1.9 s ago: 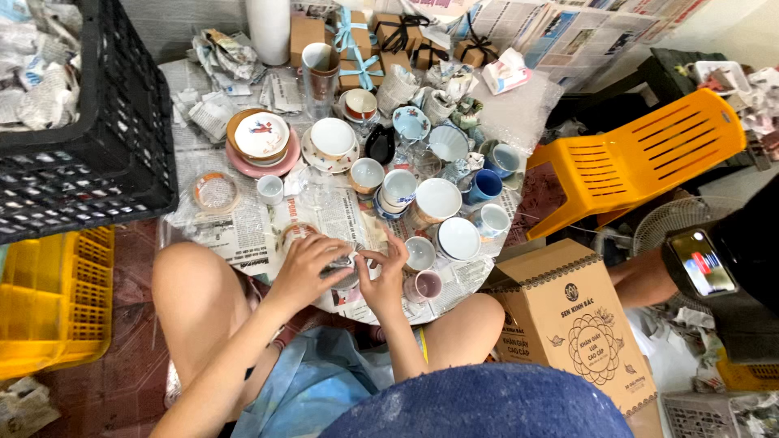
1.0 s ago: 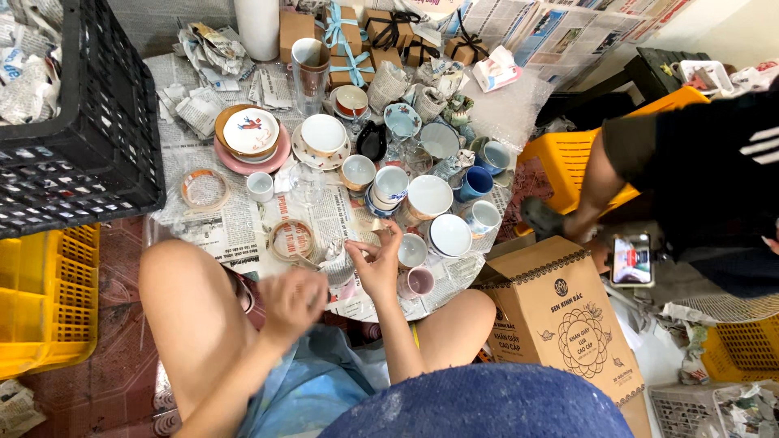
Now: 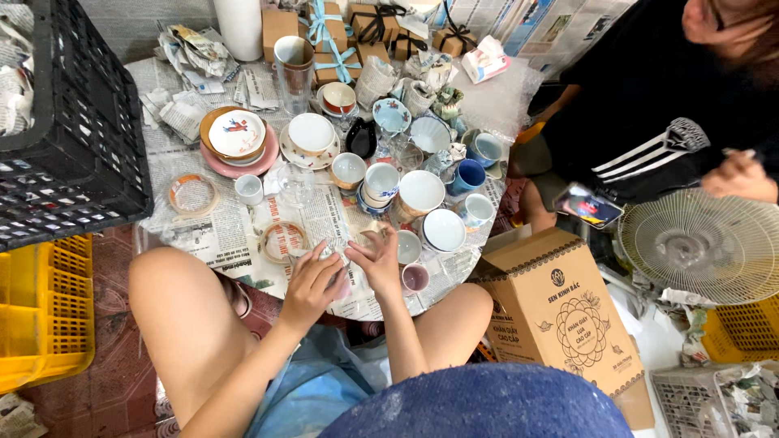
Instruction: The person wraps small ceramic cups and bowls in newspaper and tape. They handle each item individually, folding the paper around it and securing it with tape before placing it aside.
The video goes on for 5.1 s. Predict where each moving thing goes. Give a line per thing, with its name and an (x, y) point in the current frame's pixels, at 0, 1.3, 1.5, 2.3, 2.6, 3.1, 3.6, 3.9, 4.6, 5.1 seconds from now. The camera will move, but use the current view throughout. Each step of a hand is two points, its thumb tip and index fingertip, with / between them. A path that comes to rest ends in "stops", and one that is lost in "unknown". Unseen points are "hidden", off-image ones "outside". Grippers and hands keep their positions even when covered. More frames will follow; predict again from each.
left hand: (342, 269)/(339, 260) (340, 269)/(339, 260) (339, 271)/(338, 261) (339, 271)/(339, 262) (340, 273)/(340, 263) (336, 277)/(329, 242) (320, 268)/(320, 258) (338, 250)/(333, 246) (329, 268)/(326, 264) (329, 263)/(326, 255)
right hand: (349, 253)/(379, 223) (339, 250)/(334, 218) (341, 249)/(337, 216) (340, 233)/(338, 211) (356, 229)/(355, 220) (325, 287)/(338, 242) (326, 276)/(343, 246) (343, 263)/(361, 242) (348, 242)/(357, 233) (350, 243)/(357, 239)

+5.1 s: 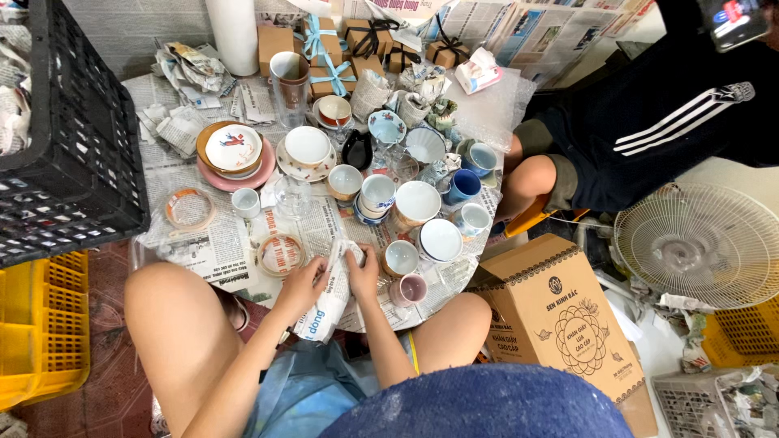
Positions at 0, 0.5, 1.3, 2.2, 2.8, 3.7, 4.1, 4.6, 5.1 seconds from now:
dark cup wrapped in newspaper: (331, 286) (328, 290) (340, 285) (325, 280) (327, 276) (324, 251) stops
roll of masking tape: (281, 254) (281, 254) (281, 254) (281, 254) (272, 253) (348, 255) (357, 272) (318, 294) (315, 307)
left hand: (328, 274)/(325, 266) (318, 274)/(315, 269) (350, 310)/(322, 280) (320, 309)/(312, 274) (323, 312)/(314, 278) (321, 275)/(324, 222) (343, 278)/(336, 242) (340, 322)/(323, 260) (337, 330)/(327, 271)
right hand: (349, 253)/(355, 249) (336, 245)/(351, 241) (352, 241)/(350, 238) (296, 236)/(302, 224) (289, 235)/(297, 231) (360, 254)/(360, 244) (350, 264)/(350, 255) (348, 280)/(343, 266) (350, 289)/(349, 282)

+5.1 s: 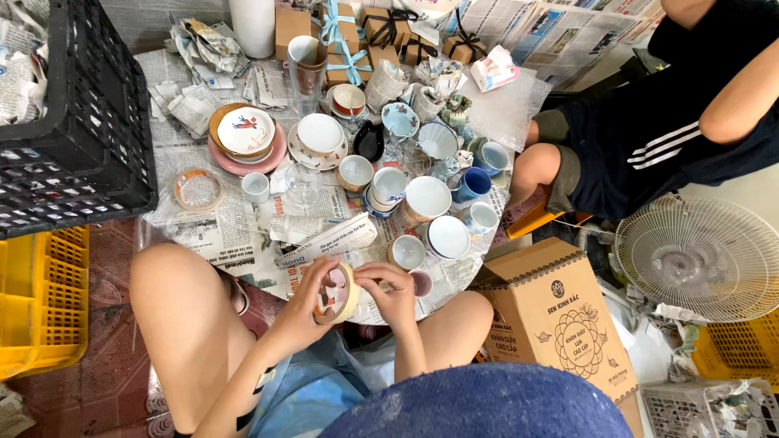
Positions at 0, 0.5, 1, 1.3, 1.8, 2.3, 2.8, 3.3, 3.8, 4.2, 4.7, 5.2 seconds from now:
roll of masking tape: (333, 293) (336, 327) (327, 294) (322, 293) (306, 315) (291, 308) (294, 310) (304, 304) (211, 226) (217, 230) stops
left hand: (343, 319)/(336, 260) (331, 347)/(332, 291) (334, 302)/(326, 295) (330, 301)/(320, 288) (292, 329)/(293, 328) (312, 300)/(312, 303) (329, 305)/(325, 306) (333, 298)/(330, 296) (252, 225)/(239, 213) (269, 252)/(272, 212) (310, 252)/(314, 237) (314, 232)/(311, 225)
right hand: (358, 280)/(357, 272) (364, 269)/(360, 268) (364, 274)/(354, 270) (335, 302)/(343, 273) (368, 269)/(381, 253) (355, 292)/(354, 291) (392, 291)/(378, 308) (345, 302)/(350, 295) (369, 277)/(367, 288) (345, 273)/(349, 255) (325, 272)/(341, 217) (312, 273)/(345, 228)

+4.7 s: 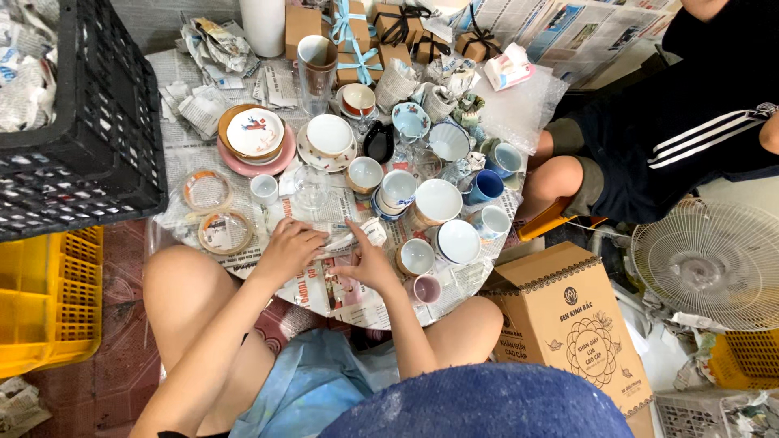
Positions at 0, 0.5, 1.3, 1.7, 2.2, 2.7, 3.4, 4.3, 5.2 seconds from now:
dark cup wrapped in newspaper: (341, 238) (343, 229) (347, 234) (345, 236) (342, 251) (329, 251) (333, 246) (345, 247) (314, 243)
left hand: (318, 254)/(323, 239) (323, 233)/(320, 226) (338, 258)/(355, 218) (337, 263)/(355, 224) (334, 279)/(353, 240) (332, 275)/(345, 249) (339, 271)/(341, 239) (344, 261)/(343, 233) (304, 275)/(294, 223)
right hand: (333, 274)/(350, 219) (320, 275)/(354, 229) (359, 265)/(372, 239) (352, 247)/(374, 223) (405, 249)/(398, 233) (367, 218)/(354, 232) (362, 243)/(357, 237) (356, 274)/(353, 265) (331, 263)/(328, 223)

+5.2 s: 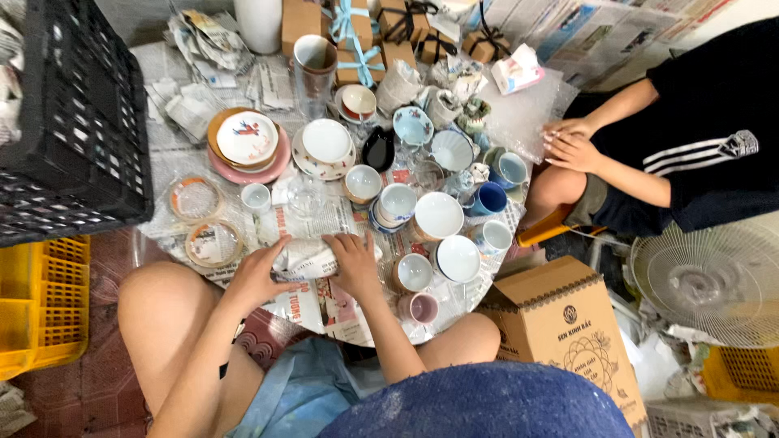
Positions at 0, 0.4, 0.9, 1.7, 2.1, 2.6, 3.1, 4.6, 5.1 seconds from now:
dark cup wrapped in newspaper: (310, 259) (335, 261) (338, 263) (332, 261) (331, 262) (333, 267) stops
left hand: (299, 292)/(289, 237) (341, 288)/(296, 226) (328, 275)/(325, 253) (319, 270)/(327, 246) (319, 265)/(323, 236) (329, 277)/(329, 248) (347, 295)/(330, 261) (194, 142)/(188, 120) (187, 135)/(180, 142)
right hand: (328, 277)/(325, 236) (318, 291)/(337, 255) (342, 287)/(357, 256) (347, 269)/(342, 249) (343, 258)/(334, 249) (350, 255)/(350, 243) (341, 249)/(338, 242) (353, 280)/(345, 254) (352, 271)/(344, 252)

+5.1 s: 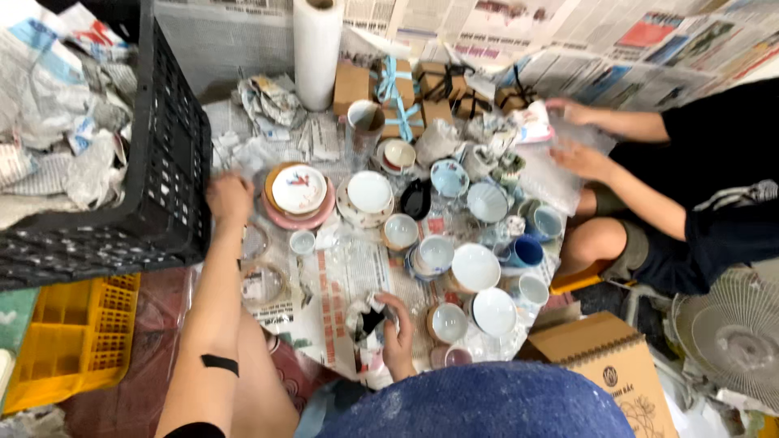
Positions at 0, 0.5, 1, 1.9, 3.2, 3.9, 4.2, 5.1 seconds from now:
dark cup wrapped in newspaper: (369, 320) (368, 312) (371, 320) (362, 326) (406, 316) (401, 351) (387, 343) (370, 341)
small newspaper scrap: (230, 170) (352, 284) (369, 310) hidden hidden hidden hidden hidden
crumpled newspaper piece with colour print: hidden hidden hidden hidden outside (511, 414) (421, 316) (373, 335)
left hand: (242, 179)/(235, 185) (340, 277)/(345, 258) (373, 328)/(375, 310) (361, 349)/(356, 326) (417, 336)/(405, 303) (409, 375)/(407, 331) (398, 368)/(388, 310) (385, 361)/(377, 315)
right hand: (386, 322)/(380, 302) (384, 312)/(380, 297) (395, 312)/(383, 310) (373, 346)/(365, 329) outside outside/(567, 426) (397, 377)/(398, 345) (388, 351)/(382, 333)

